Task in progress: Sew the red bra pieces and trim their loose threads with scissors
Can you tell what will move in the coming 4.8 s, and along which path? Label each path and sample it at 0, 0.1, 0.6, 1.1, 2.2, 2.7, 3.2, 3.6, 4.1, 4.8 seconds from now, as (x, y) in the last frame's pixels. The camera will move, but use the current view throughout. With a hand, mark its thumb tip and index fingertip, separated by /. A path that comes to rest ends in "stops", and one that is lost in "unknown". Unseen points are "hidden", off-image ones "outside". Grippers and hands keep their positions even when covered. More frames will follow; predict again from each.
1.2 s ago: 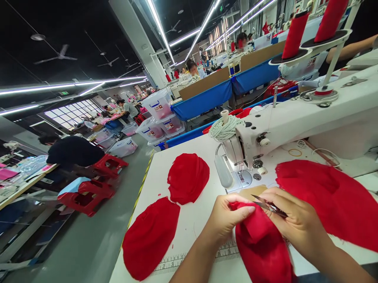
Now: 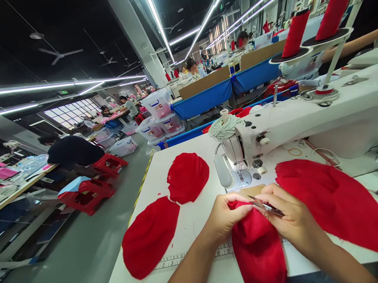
red lace bra cup piece: (258, 245) (259, 246) (258, 242) (258, 243) (254, 239) (260, 244) (255, 224) (254, 227) (252, 229) (261, 281)
black thread snips: (269, 208) (269, 207) (267, 212) (261, 205) (297, 202) (295, 206) (294, 212) stops
left hand: (259, 207)/(256, 207) (260, 207)/(255, 208) (256, 205)/(253, 204) (256, 205)/(254, 204) (252, 201)/(246, 203) (247, 207)/(243, 210) (218, 229)/(230, 228) (226, 232)/(223, 225) (221, 209)/(220, 214) (267, 251)/(265, 247)
right hand: (259, 202)/(254, 206) (261, 200)/(259, 208) (273, 222)/(264, 207) (269, 215)/(260, 203) (288, 204)/(287, 182) (280, 213)/(270, 196) (294, 252)/(273, 244) (281, 258)/(267, 260) outside (267, 269)/(248, 230)

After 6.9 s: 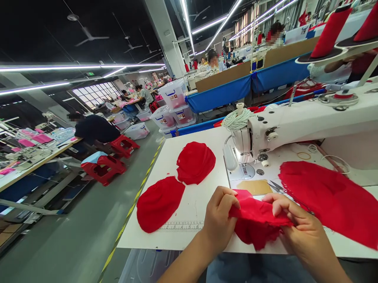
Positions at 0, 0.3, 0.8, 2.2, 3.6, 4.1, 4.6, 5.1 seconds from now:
red lace bra cup piece: (259, 220) (257, 226) (261, 233) (259, 236) (259, 231) (260, 229) (257, 226) (261, 225)
left hand: (228, 209)/(238, 211) (235, 212)/(242, 206) (263, 227)/(254, 203) (254, 195)/(245, 201) (248, 202)/(243, 198) (247, 194)/(247, 200) (244, 186)/(246, 195) (243, 187)/(241, 196)
right hand: (267, 214)/(276, 221) (261, 211)/(260, 212) (261, 207)/(249, 206) (255, 210)/(251, 208) (258, 201)/(250, 194) (262, 196)/(254, 193) (262, 193)/(258, 192) (261, 188)/(249, 185)

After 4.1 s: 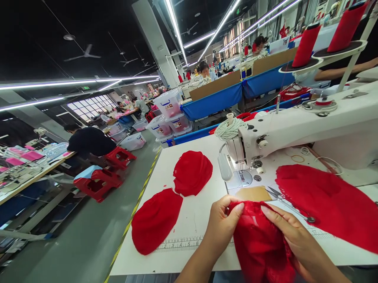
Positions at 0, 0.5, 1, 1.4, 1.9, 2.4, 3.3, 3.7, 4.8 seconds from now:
red lace bra cup piece: (261, 242) (258, 239) (262, 238) (264, 241) (261, 237) (242, 220) (244, 222) stops
left hand: (245, 204)/(246, 210) (242, 196)/(244, 205) (240, 198)/(239, 207) (247, 203)/(240, 209) (235, 202)/(229, 208) (227, 236)/(234, 227) (221, 241)/(229, 243) (221, 244)/(229, 245) (224, 246)/(230, 249)
right hand: (259, 206)/(252, 203) (259, 202)/(256, 200) (258, 197)/(246, 194) (256, 198)/(246, 196) (262, 196)/(258, 191) (271, 256)/(257, 245) (270, 258)/(263, 251) (270, 257)/(263, 252) (270, 260)/(261, 254)

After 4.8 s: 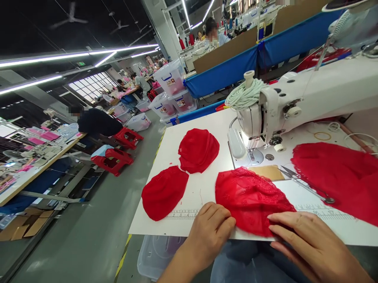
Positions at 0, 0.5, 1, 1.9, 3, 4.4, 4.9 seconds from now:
red lace bra cup piece: (252, 200) (258, 203) (258, 201) (258, 203) (265, 207) (266, 204) (267, 202)
left hand: (230, 221)/(236, 223) (233, 217)/(239, 220) (223, 205)/(234, 207) (210, 193)/(224, 185) (252, 187)/(254, 180) (258, 177)/(261, 170) (249, 173)/(252, 168)
right hand: (278, 236)/(268, 229) (278, 236)/(266, 234) (273, 236)/(264, 235) (275, 237)/(266, 238) (274, 234)/(276, 243) (274, 179)/(267, 172) (292, 178)/(284, 168)

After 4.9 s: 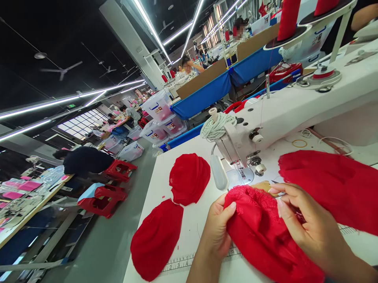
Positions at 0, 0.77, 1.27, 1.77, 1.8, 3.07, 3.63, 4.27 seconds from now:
red lace bra cup piece: (266, 236) (266, 238) (265, 239) (260, 230) (257, 230) (253, 229) (259, 248) (265, 233)
black thread snips: (292, 197) (292, 197) (292, 197) (292, 197) (292, 197) (290, 193) (291, 248) hidden
left hand: (241, 202)/(244, 194) (244, 206)/(251, 202) (244, 203)/(254, 203) (240, 202)/(241, 194) (237, 200)/(238, 192) (222, 238)/(228, 241) (255, 238)/(255, 244) (257, 237)/(252, 235)
right hand: (283, 200)/(272, 191) (277, 201)/(267, 192) (267, 209)/(263, 205) (267, 205)/(262, 203) (268, 204)/(263, 200) (296, 202)/(293, 197) (279, 234)/(277, 243) unknown

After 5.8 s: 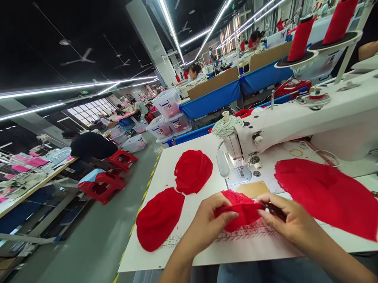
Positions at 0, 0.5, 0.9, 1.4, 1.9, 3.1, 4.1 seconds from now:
red lace bra cup piece: (241, 210) (241, 215) (238, 217) (236, 216) (237, 216) (236, 216) (225, 214)
black thread snips: (274, 210) (271, 200) (269, 200) (268, 196) hidden (261, 209) (262, 214)
left hand: (241, 211)/(233, 220) (248, 207)/(243, 207) (251, 204)/(243, 207) (250, 201)/(241, 205) (248, 198)/(243, 202) (249, 198)/(244, 203) (245, 204)/(251, 213)
right hand: (255, 209)/(254, 212) (258, 197)/(254, 192) (257, 195)/(252, 191) (252, 194)/(254, 202) unknown

